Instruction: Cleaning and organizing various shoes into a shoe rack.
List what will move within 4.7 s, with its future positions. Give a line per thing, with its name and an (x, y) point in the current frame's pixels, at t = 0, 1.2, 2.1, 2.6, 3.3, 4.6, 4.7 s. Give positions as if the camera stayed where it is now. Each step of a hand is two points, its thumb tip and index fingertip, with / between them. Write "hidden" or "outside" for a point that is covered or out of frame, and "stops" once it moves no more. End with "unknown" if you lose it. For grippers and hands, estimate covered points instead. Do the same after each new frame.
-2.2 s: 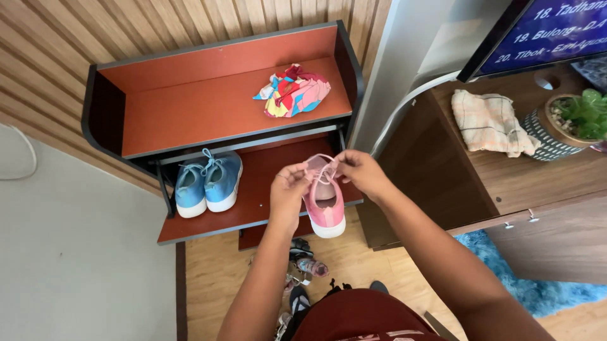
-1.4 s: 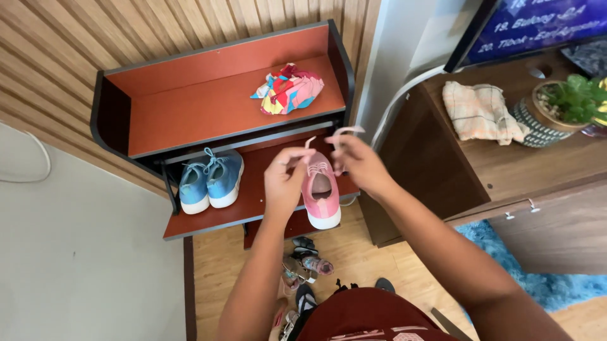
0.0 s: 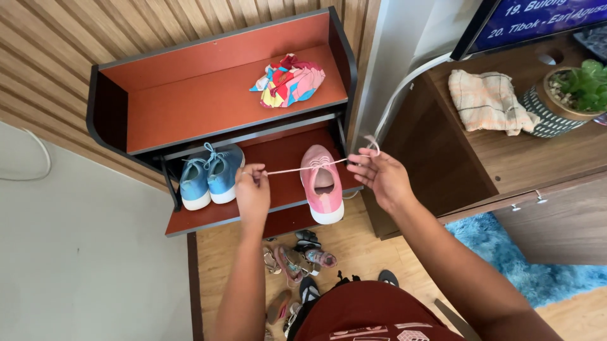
left hand: (265, 175)/(264, 170) (310, 166)/(303, 172) (324, 160)/(323, 155) (316, 160)/(311, 153) (315, 162)/(314, 144) (310, 161)/(310, 167) (311, 158)/(310, 175)
right hand: (375, 154)/(362, 150) (339, 163)/(340, 166) (327, 155)/(324, 151) (326, 157)/(322, 151) (321, 156)/(321, 152) (343, 164)/(344, 160) (340, 164)/(343, 162)

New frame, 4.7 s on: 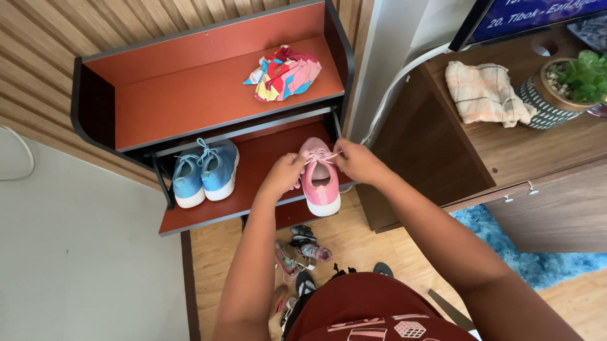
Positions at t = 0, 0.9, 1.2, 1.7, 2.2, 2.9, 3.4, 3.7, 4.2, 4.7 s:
pink sneaker with white sole: (320, 176) (315, 178) (318, 180) (323, 179) (283, 194) (298, 228) (311, 256) (317, 244) (312, 264) (320, 255)
multicolored cloth: (285, 75) (285, 75) (285, 75) (282, 90) (324, 152) (300, 303) (337, 244) (301, 309) (325, 249) (349, 226)
left hand: (305, 153)/(305, 170) (293, 147)/(293, 164) (301, 150)/(295, 158) (338, 202)/(315, 172) (271, 219)/(261, 221) (282, 273)/(272, 278) (295, 275)/(288, 276) (292, 284)/(287, 279) (297, 273)/(292, 277) (298, 275)/(293, 277)
right hand: (334, 158)/(337, 156) (326, 154)/(334, 165) (326, 157)/(329, 153) (301, 103)/(301, 58) (324, 148)/(334, 137) (292, 301)/(279, 286) (339, 228)/(331, 214) (307, 298)/(295, 285) (330, 243)/(326, 232) (350, 218)/(348, 211)

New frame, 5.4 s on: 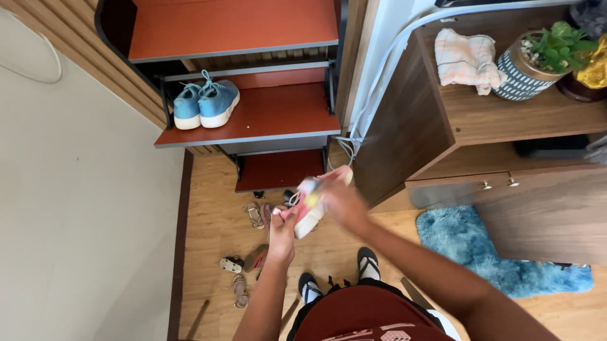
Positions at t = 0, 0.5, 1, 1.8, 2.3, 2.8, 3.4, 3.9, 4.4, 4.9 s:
pink sneaker with white sole: (309, 208) (319, 200) (322, 189) (312, 194) (313, 190) (314, 194) (346, 193) (352, 192) (353, 195) (326, 205)
multicolored cloth: (312, 193) (356, 170) (366, 168) (347, 161) (301, 184) (308, 184) (318, 196) (318, 199) (310, 208) (352, 190)
left hand: (295, 209)/(290, 209) (296, 214)/(287, 212) (305, 219)/(287, 197) (303, 212)/(281, 199) (310, 212)/(286, 195) (314, 208)/(287, 191) (325, 217)/(305, 192) (329, 214)/(309, 194) (325, 222)/(307, 193) (314, 213)/(289, 190)
right hand: (323, 201)/(318, 195) (356, 170)/(355, 164) (363, 169)/(365, 164) (343, 181)/(350, 157) (308, 199)/(309, 189) (322, 193)/(312, 180) (326, 207)/(317, 188) (328, 207)/(319, 190) (322, 217)/(312, 200) (354, 190)/(351, 183)

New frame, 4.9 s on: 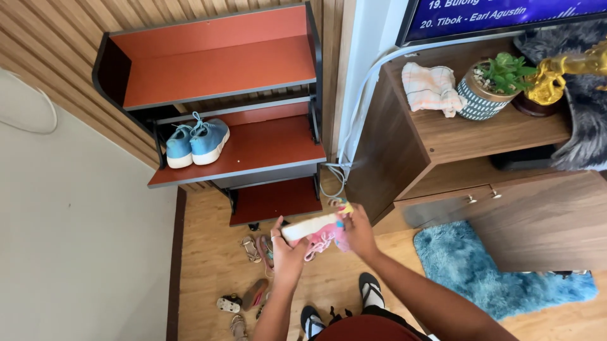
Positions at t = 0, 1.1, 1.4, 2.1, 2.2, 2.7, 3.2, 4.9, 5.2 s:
pink sneaker with white sole: (317, 232) (314, 253) (316, 233) (318, 221) (319, 220) (313, 221) (313, 212) (297, 222) (292, 207)
multicolored cloth: (342, 217) (299, 238) (340, 224) (359, 198) (358, 198) (337, 186) (340, 205) (308, 205) (282, 244)
left hand: (305, 241)/(281, 218) (307, 250)/(279, 223) (309, 237)/(283, 218) (278, 225)/(286, 227) (276, 226)/(285, 230) (279, 231)/(297, 239) (279, 228)/(309, 233) (287, 237)/(296, 247) (274, 239)/(287, 246)
right hand: (344, 216)/(341, 210) (312, 241)/(296, 226) (346, 212)/(337, 205) (362, 192)/(366, 179) (361, 191)/(362, 181) (335, 197)/(337, 178) (338, 202)/(325, 211) (311, 199)/(308, 191) (295, 240)/(281, 238)

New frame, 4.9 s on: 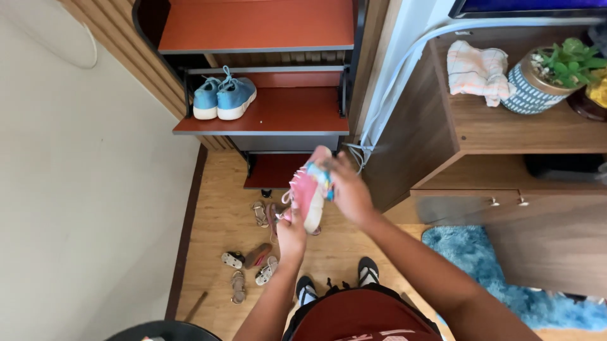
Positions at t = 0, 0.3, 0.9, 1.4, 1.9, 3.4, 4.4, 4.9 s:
pink sneaker with white sole: (307, 193) (302, 176) (313, 184) (296, 181) (297, 123) (276, 107) stops
multicolored cloth: (322, 176) (292, 212) (306, 210) (328, 142) (297, 169) (305, 105) (339, 273) (328, 276)
left hand: (295, 207)/(303, 217) (282, 206)/(295, 215) (298, 209)/(299, 232) (246, 185)/(255, 198) (269, 123)/(267, 133) (274, 96)/(262, 91) (297, 285)/(290, 282) (286, 255)/(283, 250)
right hand: (327, 170)/(324, 162) (306, 210)/(291, 206) (318, 199)/(303, 197) (327, 137)/(319, 139) (296, 157)/(296, 160) (303, 98)/(298, 89) (329, 271)/(328, 264) (324, 273)/(319, 267)

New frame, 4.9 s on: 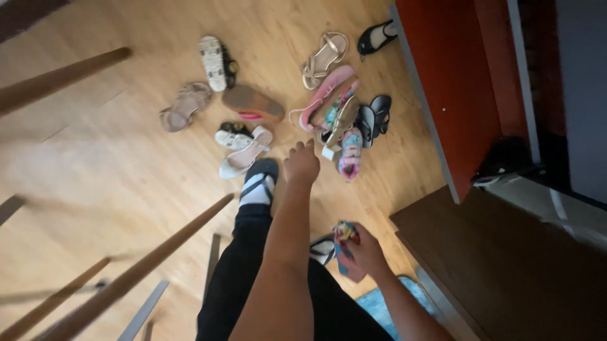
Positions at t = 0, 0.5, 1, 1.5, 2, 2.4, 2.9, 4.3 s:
pink sneaker with white sole: (324, 96) (324, 96) (310, 148) (328, 226) outside hidden hidden hidden
multicolored cloth: (348, 252) (353, 244) (360, 263) (367, 273) (595, 338) outside outside hidden
left hand: (311, 156)/(309, 141) (309, 140)/(309, 133) (317, 152)/(309, 136) (320, 239)/(316, 225) outside/(579, 306) unknown
right hand: (346, 243)/(345, 226) (351, 239)/(347, 223) (357, 257)/(355, 241) (372, 274)/(365, 262) outside outside outside unknown

